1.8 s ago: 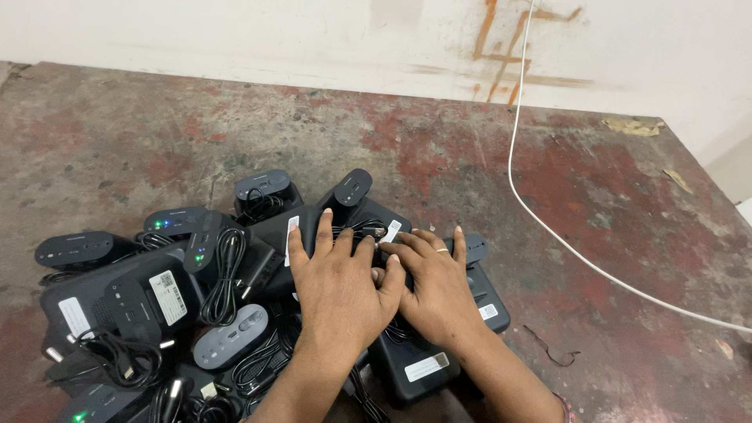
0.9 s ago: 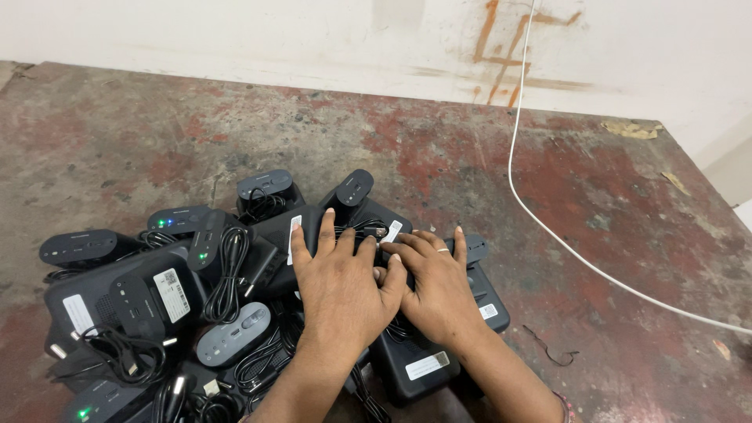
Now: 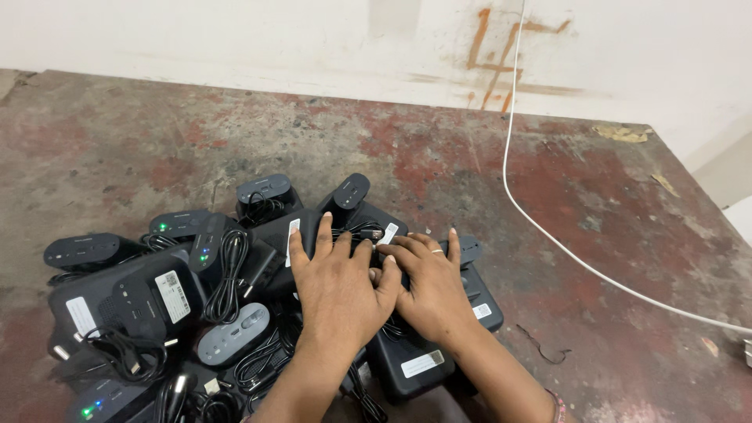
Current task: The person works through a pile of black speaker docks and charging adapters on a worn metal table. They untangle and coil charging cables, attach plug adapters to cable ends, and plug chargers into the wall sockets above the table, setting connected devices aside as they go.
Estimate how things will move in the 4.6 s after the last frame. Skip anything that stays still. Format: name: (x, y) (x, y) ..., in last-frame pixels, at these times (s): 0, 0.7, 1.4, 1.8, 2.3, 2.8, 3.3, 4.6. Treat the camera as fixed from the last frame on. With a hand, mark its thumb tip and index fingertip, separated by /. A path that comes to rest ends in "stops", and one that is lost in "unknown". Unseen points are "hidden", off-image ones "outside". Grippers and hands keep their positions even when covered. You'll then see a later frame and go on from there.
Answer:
black USB charging cable: hidden hidden (435, 348) (435, 348) (435, 348) (435, 348) (433, 342) (523, 354)
thin black twist tie: (542, 348) (542, 348) (542, 348) (534, 350) (557, 313) hidden hidden hidden
left hand: (389, 260)/(365, 246) (431, 284)/(416, 262) (484, 328)/(478, 295) (471, 315)/(471, 278) (546, 385)/(546, 356) (433, 336)/(417, 303) (413, 344)/(394, 333) (482, 324)/(484, 329)
right hand: (378, 271)/(381, 248) (439, 296)/(443, 258) (554, 340)/(551, 315) (543, 356)/(546, 352) (566, 329)/(567, 318) (561, 336)/(565, 317) (531, 344)/(525, 322) (532, 342)/(524, 314)

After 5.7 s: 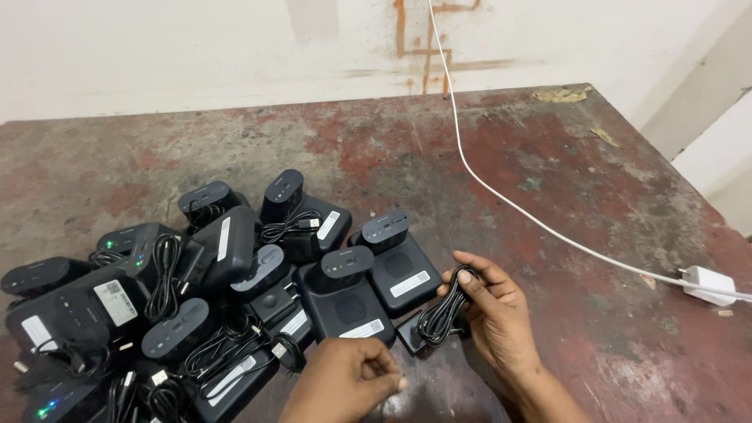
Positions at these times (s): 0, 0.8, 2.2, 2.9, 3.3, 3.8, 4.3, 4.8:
black two-pin plug adapter: (414, 336) (414, 336) (409, 279) (413, 288) (411, 289) (413, 284) (415, 291) (417, 284)
black USB charging cable: (445, 309) (421, 293) (476, 273) (486, 270) (479, 270) (478, 270) (467, 271) (470, 274)
left hand: (395, 377)/(391, 373) (389, 303)/(405, 307) (407, 275)/(401, 249) (404, 267)/(401, 276) (400, 272)/(400, 280) (427, 304)/(408, 257) (431, 314)/(415, 272) (432, 310)/(414, 261)
right hand: (467, 275)/(456, 257) (448, 288)/(441, 250) (471, 278)/(470, 263) (452, 291)/(452, 280) (445, 292)/(445, 282) (465, 279)/(463, 269) (453, 280)/(451, 272) (466, 276)/(449, 270)

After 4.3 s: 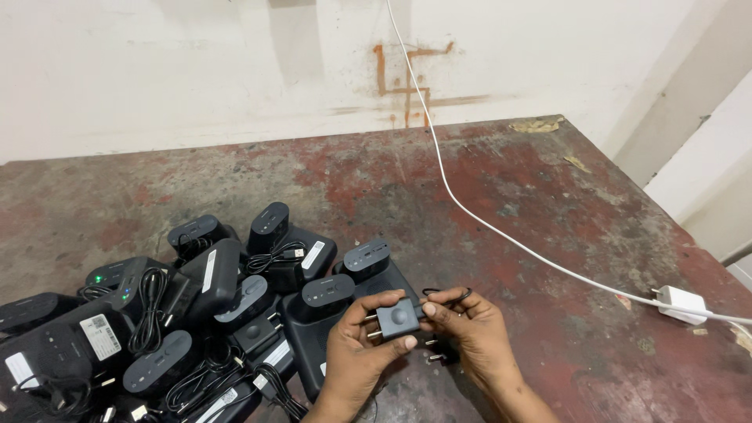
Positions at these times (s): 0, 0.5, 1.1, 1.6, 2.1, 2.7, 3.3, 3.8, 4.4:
black two-pin plug adapter: (397, 318) (398, 311) (391, 332) (172, 409) outside outside outside outside outside
black USB charging cable: (447, 297) (449, 299) (433, 362) outside outside (211, 300) (289, 210) (319, 157) (334, 154)
left hand: (412, 342)/(397, 300) (413, 337)/(394, 289) (411, 383)/(379, 301) outside/(102, 338) outside (143, 371)/(147, 346) (277, 263)/(279, 251) (328, 214)/(333, 200) (361, 232)/(359, 214)
right hand: (436, 306)/(433, 299) (448, 302)/(432, 297) (432, 338)/(424, 283) (239, 417)/(137, 380) outside/(33, 273) (406, 20)/(397, 46) (300, 4)/outside outside outside

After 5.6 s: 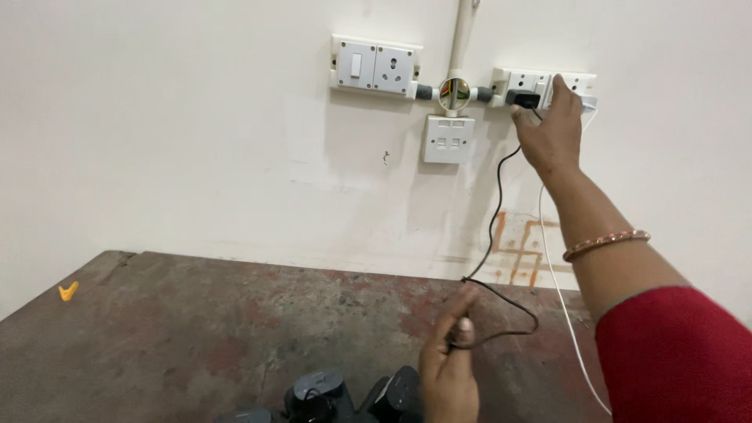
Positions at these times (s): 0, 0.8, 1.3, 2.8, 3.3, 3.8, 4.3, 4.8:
black USB charging cable: (476, 277) (486, 373) (503, 386) (573, 406) (535, 384) stops
left hand: (463, 312)/(474, 291) outside/(471, 412) outside/(506, 422) outside outside outside outside outside
right hand: (507, 106)/(551, 69) outside/(528, 406) outside outside outside outside outside outside

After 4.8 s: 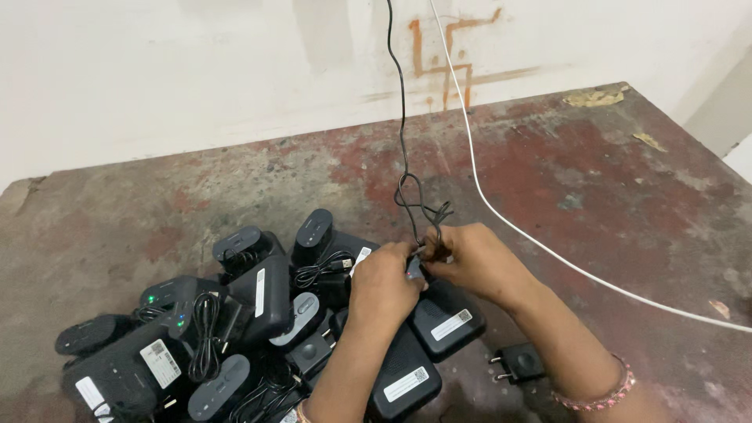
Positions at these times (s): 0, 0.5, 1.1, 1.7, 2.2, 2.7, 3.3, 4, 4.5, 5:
black speaker dock with white label: (442, 308) (441, 300) (453, 242) (469, 225) (471, 187) (460, 189) stops
black USB charging cable: (418, 202) (443, 129) stops
left hand: (422, 285)/(414, 251) (417, 283)/(408, 257) (448, 230)/(441, 190) (485, 270)/(438, 225) (480, 224)/(446, 186) (466, 218)/(454, 201) (470, 213)/(431, 200) (481, 258)/(440, 225) (484, 305)/(455, 269) (507, 307)/(471, 301)
right hand: (430, 266)/(435, 255) (453, 263)/(454, 239) (488, 256)/(475, 243) (514, 250)/(495, 233) (495, 228)/(506, 185) (483, 219)/(497, 186) (482, 223)/(490, 193) (483, 232)/(515, 193) (519, 291)/(522, 258) (546, 327)/(541, 293)

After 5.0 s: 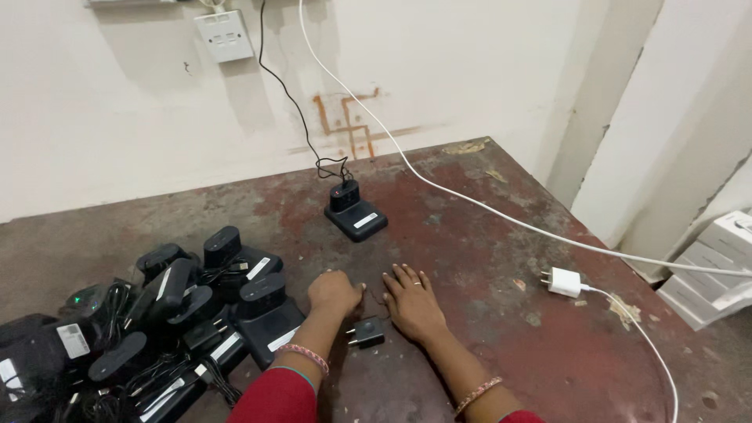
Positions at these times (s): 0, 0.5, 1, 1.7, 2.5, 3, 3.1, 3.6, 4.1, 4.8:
black speaker dock with white label: (355, 211) (355, 211) (345, 205) (336, 205) stops
black speaker dock with white label: (271, 317) (271, 317) (271, 317) (271, 317) (295, 302) (280, 288) (280, 288) (280, 288) (280, 288) (286, 292)
black two-pin plug adapter: (369, 333) (369, 333) (369, 333) (369, 333) (359, 327) (346, 343) (346, 343) (346, 343) (346, 343) (345, 331)
thin black twist tie: (376, 298) (376, 298) (376, 298) (376, 298) (376, 298) (376, 298) (376, 298) (382, 303) (393, 301) (363, 296)
thin black twist tie: hidden hidden hidden (286, 380) (286, 380) (300, 370) (304, 368) (319, 308) (346, 299) (346, 299)
left hand: (365, 286)/(343, 285) (359, 251)/(333, 232) (358, 239)/(333, 218) (297, 256)/(283, 229) (281, 284)/(272, 251) (291, 377)/(287, 370) (288, 377)/(292, 365) (316, 330)/(313, 326) (317, 286)/(324, 276) (295, 318)/(296, 305)
right hand: (386, 295)/(387, 273) (363, 241)/(389, 217) (351, 228)/(370, 205) (363, 248)/(377, 226) (347, 341)/(346, 309) (360, 316)/(366, 298) (371, 311)/(379, 300) (378, 305)/(388, 300) (393, 295)/(400, 292) (341, 350)/(332, 328)

